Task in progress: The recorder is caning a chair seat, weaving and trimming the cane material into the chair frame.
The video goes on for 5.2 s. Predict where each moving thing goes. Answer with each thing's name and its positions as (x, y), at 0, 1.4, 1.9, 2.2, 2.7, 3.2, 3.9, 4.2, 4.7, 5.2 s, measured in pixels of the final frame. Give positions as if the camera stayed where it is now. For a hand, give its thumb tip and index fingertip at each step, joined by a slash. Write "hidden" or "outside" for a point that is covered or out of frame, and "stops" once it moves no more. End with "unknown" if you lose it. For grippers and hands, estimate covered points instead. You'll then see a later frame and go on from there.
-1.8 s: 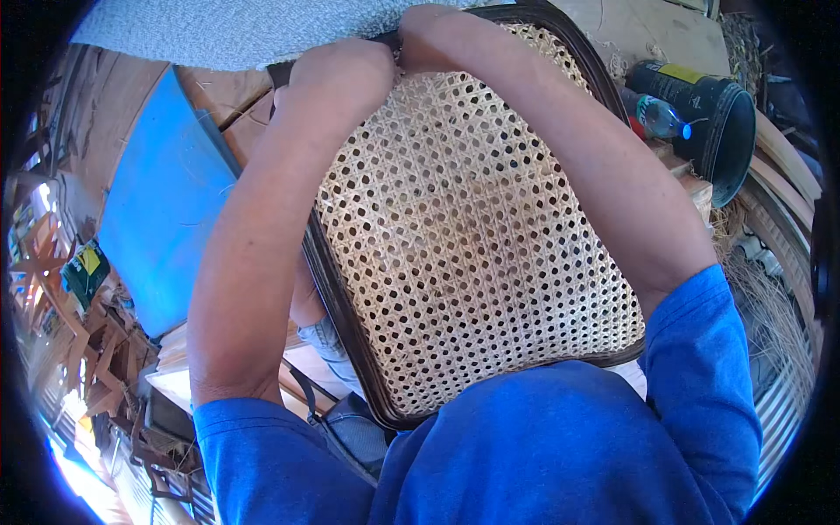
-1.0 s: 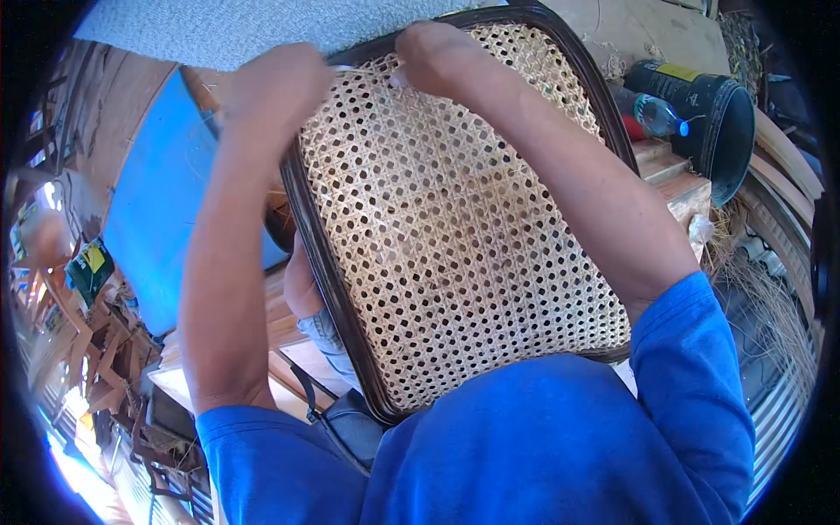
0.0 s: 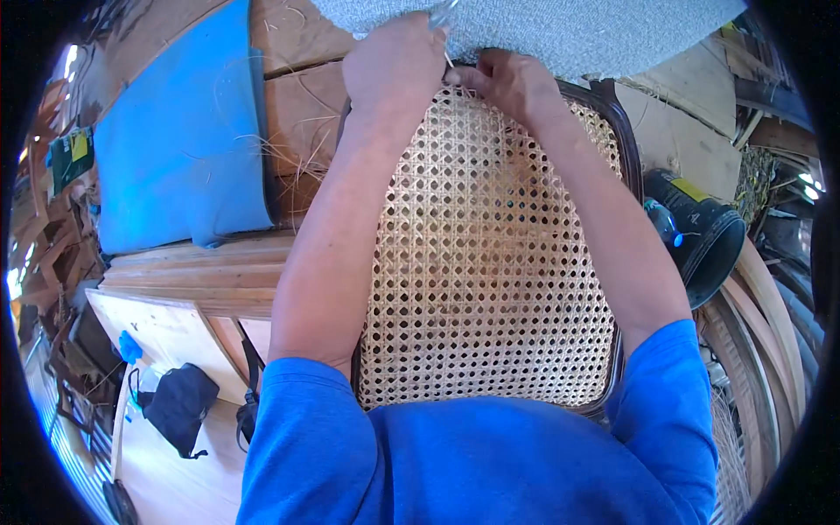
black-handled metal caning tool: (441, 17) (421, 14) (440, 64) (448, 88) (396, 73) (342, 61) (341, 35) (387, 7) (424, 72) (433, 76)
thin cane strand: (449, 62) (442, 48) (455, 85) (462, 87) (468, 93) (462, 88) (407, 63) (421, 41) (449, 80) (444, 82)
left hand: (445, 34)/(418, 38) (449, 20)/(415, 41) (418, 72)/(405, 72) (424, 73)/(420, 68) (437, 80)/(430, 78) (428, 80)/(411, 72) (340, 40)/(317, 50) (385, 9)/(347, 23) (411, 60)/(401, 59) (425, 60)/(405, 50)
right hand: (461, 78)/(492, 72) (447, 57)/(449, 60) (482, 82)/(484, 84) (483, 85)/(487, 87) (489, 88)/(492, 89) (479, 92)/(479, 85) (483, 115)/(475, 100) (435, 52)/(426, 43) (472, 74)/(475, 72) (456, 73)/(462, 74)

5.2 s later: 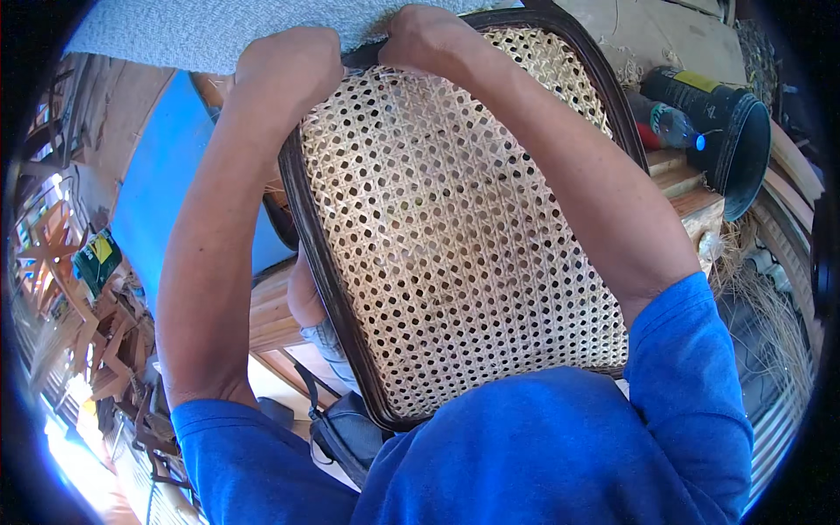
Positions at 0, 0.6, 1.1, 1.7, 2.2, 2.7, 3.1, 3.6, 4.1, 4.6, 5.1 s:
black-handled metal caning tool: (349, 72) (349, 71) (353, 70) hidden hidden (347, 70) (348, 55) (349, 50) (360, 66) (339, 65) (347, 57)
left hand: (331, 63)/(311, 63) (343, 70)/(314, 74) (341, 74)/(309, 76) (337, 75)/(309, 79) (361, 75)/(346, 71) (324, 78)/(309, 80) (366, 70)/(350, 68) (342, 76)/(313, 79) (367, 74)/(351, 59) (333, 82)/(308, 85) (335, 80)/(304, 78)

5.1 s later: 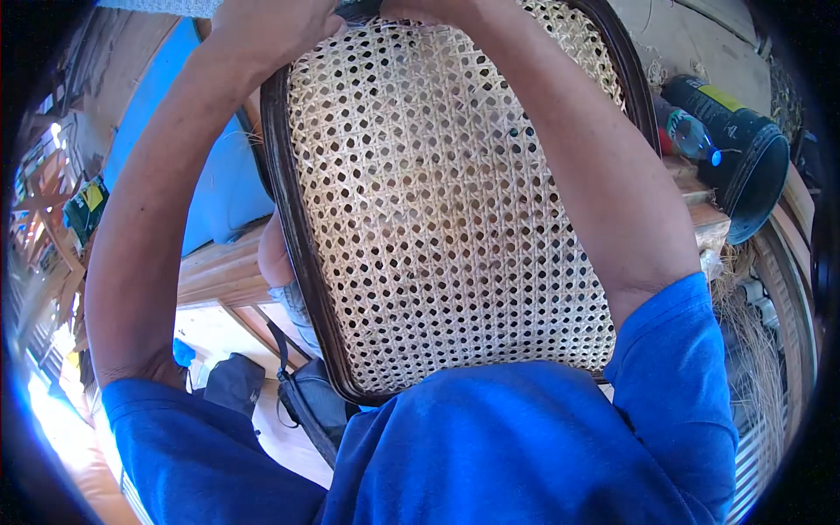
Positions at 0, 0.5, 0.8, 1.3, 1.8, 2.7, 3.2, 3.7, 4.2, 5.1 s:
black-handled metal caning tool: (352, 5) (416, 32) (450, 31) (443, 10) (444, 5) (448, 8) (446, 15) (438, 10) (440, 11) (511, 45)
left hand: (335, 28)/(303, 23) (386, 5)/(394, 11) (427, 23)/(439, 25) (429, 10)/(457, 11) (431, 10)/(454, 5) (428, 9)/(455, 5) (355, 111)/(353, 100) (288, 145)/(274, 126) (287, 142)/(270, 124) (327, 162)/(311, 124)
right hand: (382, 6)/(384, 2) outside (468, 60)/(471, 22) (460, 20)/outside (472, 11)/outside (472, 19)/outside (459, 29)/outside (451, 16)/outside (452, 21)/outside (508, 96)/(523, 41)

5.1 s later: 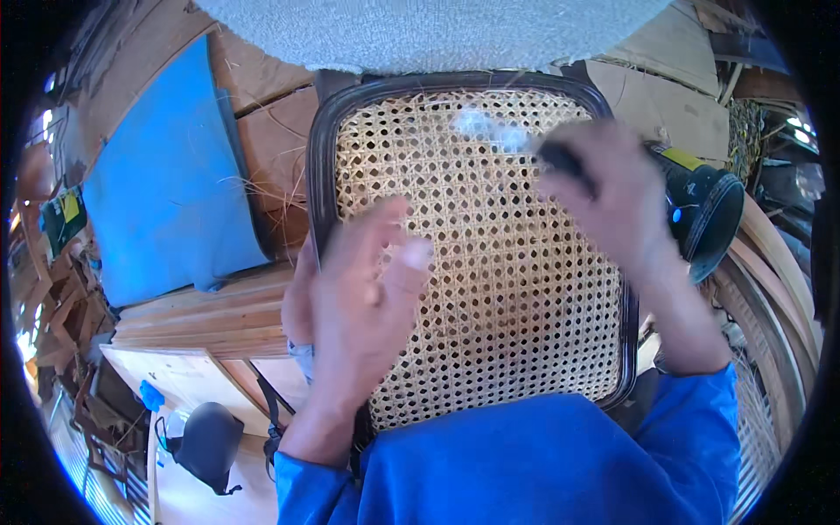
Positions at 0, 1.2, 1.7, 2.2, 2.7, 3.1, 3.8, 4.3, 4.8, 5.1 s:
black-handled metal caning tool: (541, 148) (293, 236) (293, 237) (296, 236) (291, 238) (324, 127) (331, 69) (403, 89) (398, 81) (396, 78)
thin cane strand: hidden (423, 98) (428, 98) (430, 95) (421, 96) (429, 93) (377, 88) (330, 74) hidden hidden
left hand: (400, 236)/(374, 196) (241, 188)/(287, 172) (237, 187)/(286, 170) (241, 185)/(290, 167) (235, 189)/(285, 171) (343, 145)/(340, 160) (326, 77)/(315, 68) (382, 99)/(374, 86) (388, 91)/(375, 86) (388, 91)/(371, 85)
right hand: (536, 190)/(549, 145) (436, 101)/(445, 104) (442, 98)/(454, 100) (453, 97)/(458, 105) (447, 104)/(457, 90) (444, 95)/(446, 96) (433, 103)/(431, 92) (439, 102)/(421, 86) (445, 106)/(419, 86) (448, 111)/(417, 94)

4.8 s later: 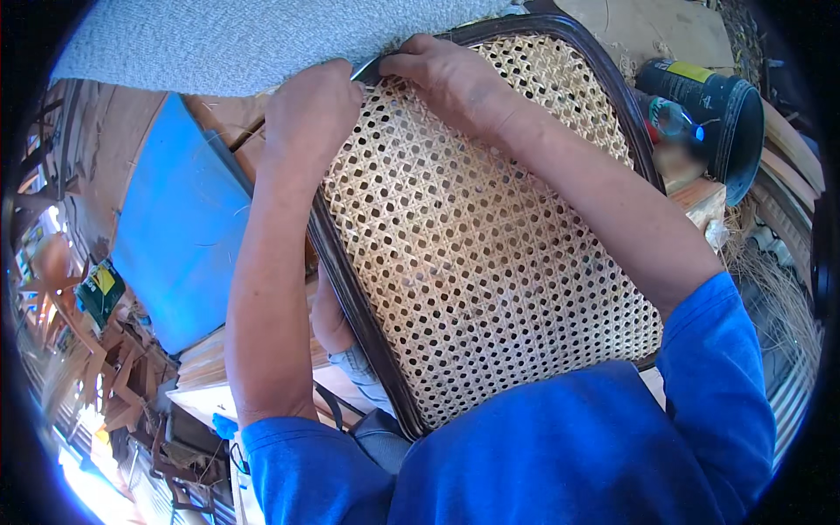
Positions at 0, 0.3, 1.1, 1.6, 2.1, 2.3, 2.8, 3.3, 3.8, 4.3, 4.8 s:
black-handled metal caning tool: (358, 72) (356, 71) (406, 91) (430, 65) (429, 63) (419, 64) (430, 73) (427, 64) (506, 171) (576, 307) (510, 310)
thin cane strand: hidden hidden (288, 84) (303, 86) (299, 86) (299, 85) (302, 82) (306, 81) (308, 76) (384, 101) (384, 101)
left hand: (351, 86)/(338, 85) (351, 86)/(334, 85) (381, 104)/(366, 86) (392, 119)/(378, 87) (384, 114)/(375, 86) (383, 108)/(374, 83) (378, 100)/(378, 77) (374, 103)/(378, 78) (377, 101)/(377, 78) (555, 278)/(557, 258) (527, 263)/(527, 277)
right hand: (416, 81)/(383, 70) (420, 85)/(384, 79) (407, 114)/(427, 128) (445, 82)/(455, 73) (459, 66)/(472, 63) (457, 56)/(465, 54) (445, 60)/(454, 54) (458, 64)/(465, 60) (420, 81)/(426, 79) (570, 329)/(576, 290) (673, 297)/(676, 290)

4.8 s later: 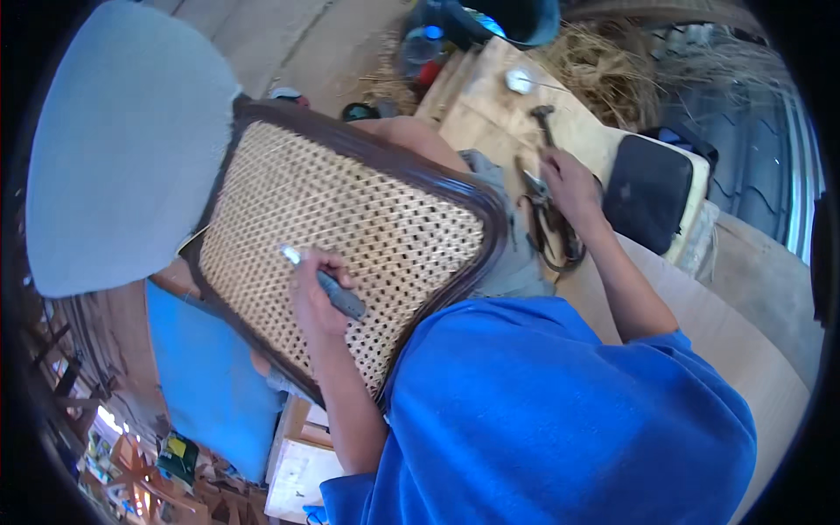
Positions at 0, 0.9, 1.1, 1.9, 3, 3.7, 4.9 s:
black-handled metal caning tool: (328, 285) (210, 210) (210, 211) (206, 208) (187, 256) (260, 406) (241, 231)
large metal scissors: (547, 219) (543, 190) (542, 178) (213, 200) (331, 73) (590, 196) hidden
thin cane strand: (192, 239) hidden hidden (206, 225) hidden (250, 391) hidden
left hand: (309, 250)/(327, 257) (212, 223)/(208, 223) (211, 225)/(208, 226) (204, 224)/(204, 225) (183, 267)/(179, 263) (236, 393)/(239, 392) (228, 246)/(249, 238)
right hand: (544, 167)/(548, 159) (555, 161)/(544, 143) (557, 148)/(547, 128) (235, 177)/(238, 173) (383, 78)/(398, 58) (538, 195)/(535, 175) (249, 243)/(249, 222)

